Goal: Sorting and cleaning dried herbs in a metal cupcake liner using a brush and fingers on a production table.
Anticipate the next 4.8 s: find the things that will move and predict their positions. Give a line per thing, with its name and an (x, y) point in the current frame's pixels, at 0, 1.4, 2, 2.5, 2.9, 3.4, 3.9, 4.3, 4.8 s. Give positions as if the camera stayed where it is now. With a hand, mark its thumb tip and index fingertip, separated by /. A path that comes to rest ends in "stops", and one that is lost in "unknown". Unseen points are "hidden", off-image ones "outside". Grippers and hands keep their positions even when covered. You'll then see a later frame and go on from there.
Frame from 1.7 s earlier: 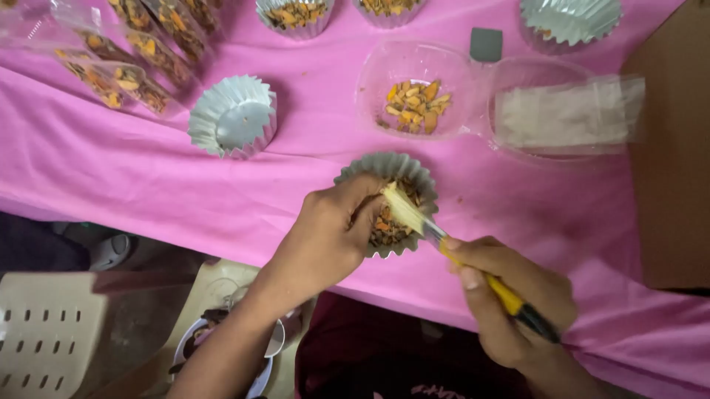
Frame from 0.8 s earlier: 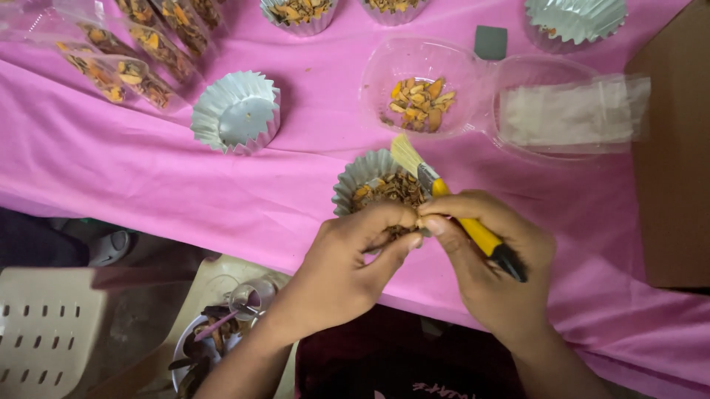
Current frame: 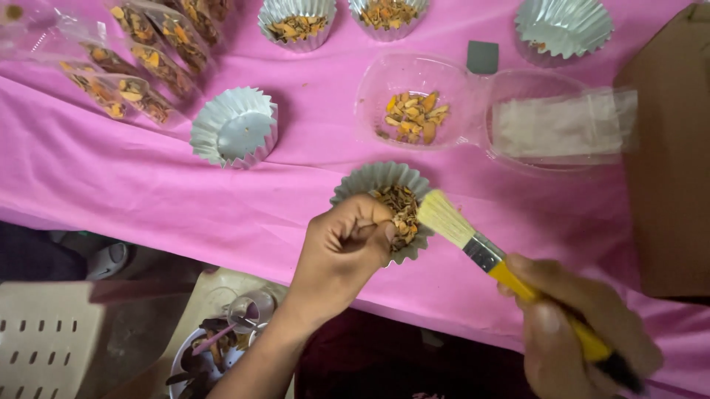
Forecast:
yellow-handled paintbrush: (519, 284) (503, 266) (494, 274) (493, 276) (487, 266) (468, 257) (431, 198) (430, 193) (432, 204)
left hand: (394, 230)/(388, 244) (391, 195)/(388, 211) (344, 229)/(381, 230) (370, 216)/(363, 229) (389, 212)/(389, 225) (386, 197)/(380, 217) (383, 211)/(397, 209) (388, 219)/(398, 243) (400, 225)/(395, 240)
right hand: (543, 298)/(523, 269) (521, 277)/(512, 253) (512, 283)/(505, 261) (509, 288)/(502, 263) (502, 276)/(491, 251) (485, 278)/(474, 253) (407, 225)/(398, 203) (410, 215)/(405, 206) (401, 212)/(402, 215)

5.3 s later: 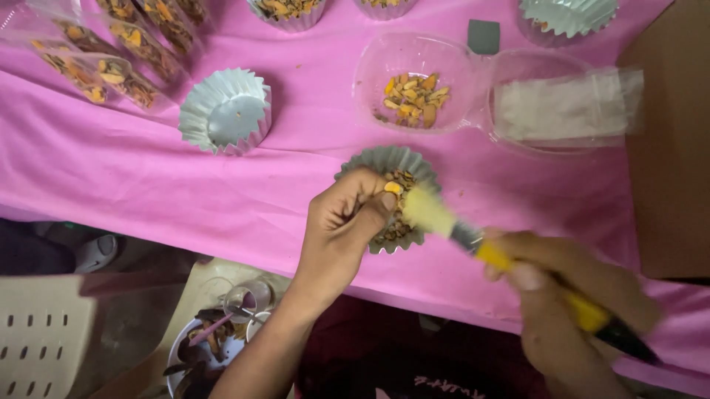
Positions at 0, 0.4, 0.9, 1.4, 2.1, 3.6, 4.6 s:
yellow-handled paintbrush: (513, 264) (493, 256) (521, 249) (526, 257) (525, 259) (534, 260) (528, 259)
orange dried herb slice: (393, 188) (406, 178) hidden hidden hidden hidden hidden
left hand: (391, 196)/(385, 218) (401, 195)/(408, 204) (387, 89)/(405, 96) (396, 200)/(384, 204) (390, 184)/(372, 191) (360, 201)/(369, 205) (393, 193)/(385, 208)
right hand: (526, 291)/(498, 244) (502, 272)/(484, 238) (536, 254)/(523, 227) (545, 260)/(530, 234) (540, 262)/(527, 236) (552, 263)/(542, 238) (546, 261)/(533, 237)

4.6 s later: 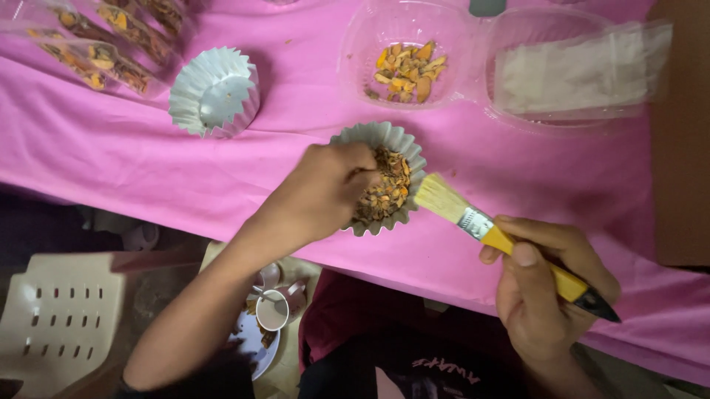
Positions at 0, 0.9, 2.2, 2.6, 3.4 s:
yellow-handled paintbrush: (507, 245) (460, 196) (443, 256) (463, 243) (487, 218)
orange dried herb slice: hidden (360, 178) (339, 181) (363, 159) hidden
left hand: (372, 174)/(362, 190) (350, 181)/(355, 200) (343, 189)/(332, 216) (357, 176)/(349, 192) (317, 131)/(346, 119)
right hand: (524, 248)/(515, 221) (434, 226)/(420, 192) (447, 253)/(430, 228) (473, 263)/(458, 228) (506, 224)/(493, 205)

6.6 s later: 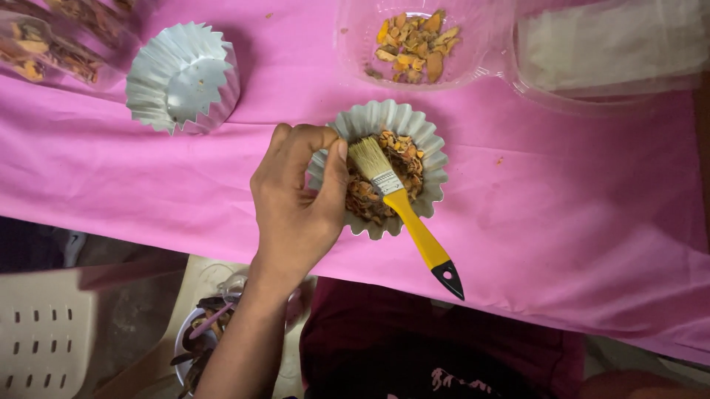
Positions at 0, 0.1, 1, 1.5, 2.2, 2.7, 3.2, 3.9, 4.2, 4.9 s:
yellow-handled paintbrush: (405, 213) (405, 213) (405, 213) (413, 213) (530, 210) (536, 217) (522, 230) (509, 203) (504, 219) (531, 224)
left hand: (338, 147)/(338, 155) (340, 146)/(339, 154) (329, 151)/(332, 161) (336, 167)/(347, 163) (393, 190)/(406, 202) (380, 160)/(376, 191) (367, 154)/(366, 169) (353, 168)/(347, 180) (357, 176)/(351, 181) (375, 58)/(385, 70)

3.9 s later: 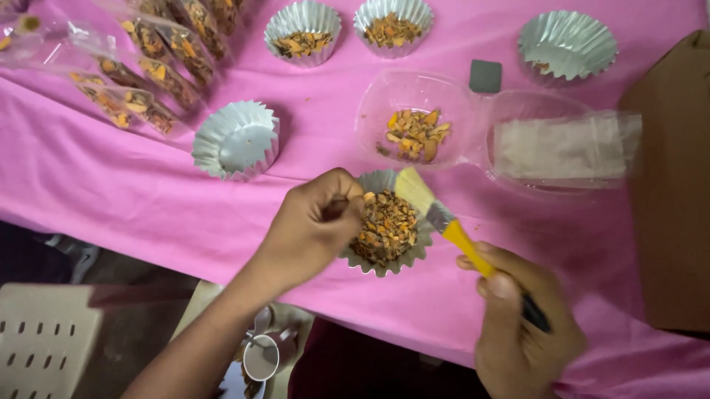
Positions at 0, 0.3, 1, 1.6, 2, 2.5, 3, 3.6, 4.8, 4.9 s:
yellow-handled paintbrush: (466, 246) (462, 257) (486, 265) (497, 265) (495, 267) (448, 258) (482, 270) (477, 267) (502, 261) (498, 263)
left hand: (360, 212)/(355, 220) (363, 218)/(358, 220) (383, 138)/(390, 147) (383, 218)/(388, 222) (381, 206)/(378, 218) (370, 210)/(366, 219) (364, 211)/(359, 222) (371, 209)/(371, 219) (362, 189)/(361, 200) (365, 206)/(352, 224)
right hand: (501, 278)/(492, 250) (498, 280)/(482, 256) (527, 289)/(515, 269) (538, 295)/(526, 274) (538, 294)/(524, 273) (493, 291)/(479, 266) (518, 299)/(501, 276) (514, 291)/(499, 271) (547, 291)/(536, 273) (545, 293)/(534, 274)

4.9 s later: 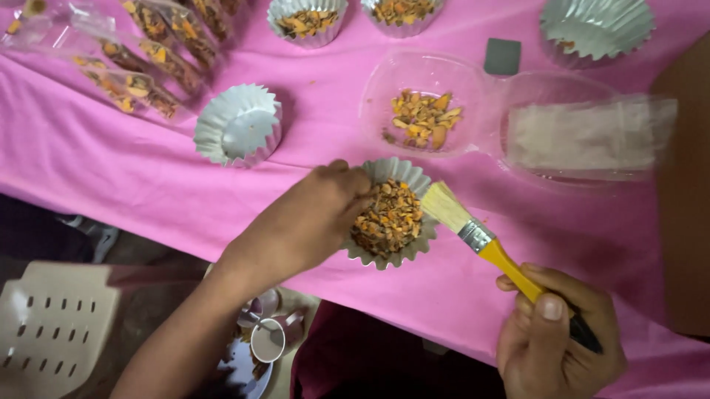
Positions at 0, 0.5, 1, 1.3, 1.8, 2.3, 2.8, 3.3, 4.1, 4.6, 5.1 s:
yellow-handled paintbrush: (503, 262) (499, 265) (490, 269) (482, 271) (456, 287) (485, 240) (415, 224) (416, 232) (483, 285) (498, 267) (500, 272)
deep orange dried herb piece: hidden hidden hidden (381, 209) (375, 207) (385, 211) (391, 259) (401, 272) (401, 126) hidden hidden
left hand: (365, 197)/(350, 216) (345, 231)/(359, 233) (374, 209)/(360, 227) (374, 210)/(360, 230) (369, 203)/(369, 223) (379, 216)/(374, 233) (380, 251)/(378, 271) (394, 265)/(398, 265) (384, 143)/(377, 149) (379, 116)/(401, 112) (335, 225)/(353, 229)
right hand: (552, 295)/(542, 274) (546, 294)/(533, 276) (535, 296)/(522, 276) (528, 307)/(514, 279) (495, 308)/(482, 283) (518, 279)/(506, 258) (407, 268)/(403, 260) (426, 274)/(414, 269) (511, 310)/(499, 281) (536, 288)/(524, 267) (539, 292)/(528, 272)

